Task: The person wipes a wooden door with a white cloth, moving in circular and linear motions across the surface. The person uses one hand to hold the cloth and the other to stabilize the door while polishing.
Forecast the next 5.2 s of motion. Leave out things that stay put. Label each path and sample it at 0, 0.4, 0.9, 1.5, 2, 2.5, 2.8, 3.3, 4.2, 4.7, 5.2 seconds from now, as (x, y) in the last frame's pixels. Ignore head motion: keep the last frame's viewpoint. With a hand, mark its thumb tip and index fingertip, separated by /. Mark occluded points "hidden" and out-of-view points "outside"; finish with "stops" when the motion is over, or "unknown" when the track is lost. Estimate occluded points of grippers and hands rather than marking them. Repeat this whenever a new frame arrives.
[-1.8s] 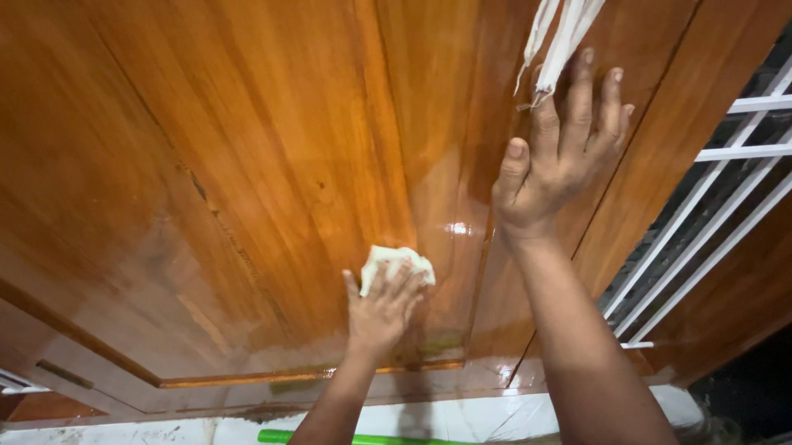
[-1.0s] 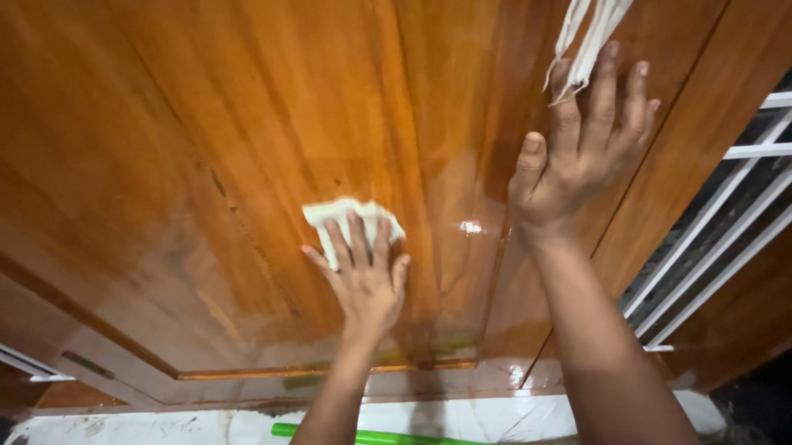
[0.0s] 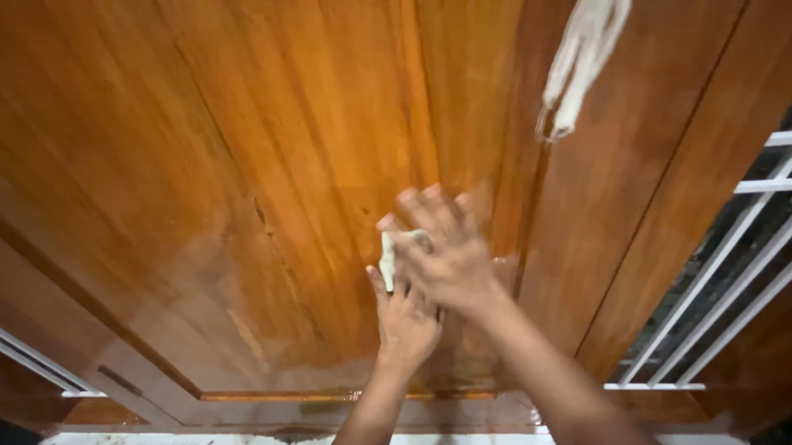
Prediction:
white cloth: (398, 257) (388, 261) (417, 231) (436, 308) (453, 226) (471, 212) (479, 306) (570, 269) (547, 289) (538, 335) (660, 127)
left hand: (444, 297)/(436, 255) (363, 286)/(364, 277) (361, 302)/(327, 281) (358, 298)/(323, 277) (363, 306)/(332, 299) (393, 289)/(378, 273) (436, 225)/(433, 189) (442, 217)/(439, 181) (434, 331)/(459, 301) (442, 334)/(461, 306) (441, 333)/(462, 304)
right hand: (404, 241)/(396, 207) (364, 263)/(363, 214) (415, 184)/(388, 144) (417, 338)/(392, 298) (427, 217)/(417, 179) (456, 213)/(460, 163) (462, 304)/(442, 291) (536, 256)/(562, 231) (503, 308)/(485, 268) (516, 350)/(481, 335) (683, 111)/(773, 63)

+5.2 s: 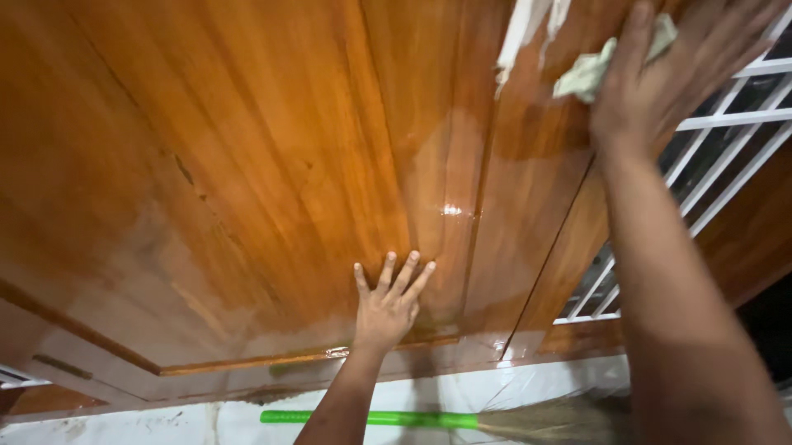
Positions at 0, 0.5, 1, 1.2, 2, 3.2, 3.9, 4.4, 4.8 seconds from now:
white cloth: (609, 62) (570, 198) (562, 232) (557, 237) outside (347, 130) (288, 207) (295, 162) (182, 125)
left hand: (412, 298)/(430, 266) (410, 296)/(429, 265) (409, 301)/(428, 267) (410, 302)/(430, 269) (408, 305)/(430, 264) (371, 275)/(355, 248) (331, 231)/(310, 196) (360, 177)/(324, 132) (269, 134)/(205, 83)
right hand: (631, 43)/outside (538, 194)/(575, 131) (531, 241)/(518, 204) (535, 233)/(539, 191) outside (281, 148)/(266, 65) (305, 196)/(289, 161) (405, 98)/(420, 39) (405, 92)/(411, 43)

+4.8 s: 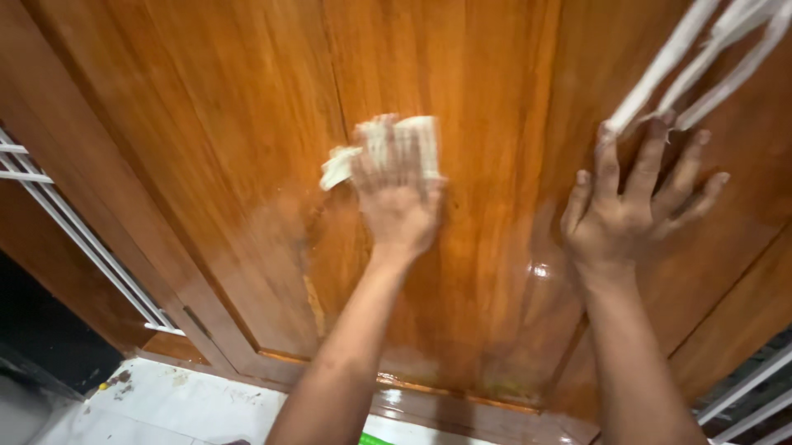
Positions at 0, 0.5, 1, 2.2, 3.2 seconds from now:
white cloth: (384, 151) (399, 324) (455, 257) (283, 304) (454, 273)
left hand: (444, 171)/(412, 123) (432, 305)/(396, 309) (476, 284)/(472, 245) (287, 281)/(260, 292) (462, 324)/(481, 290)
right hand: (586, 164)/(603, 123) (567, 165)/(598, 116) (567, 172)/(601, 121) (590, 173)/(615, 131) (592, 177)/(613, 136)

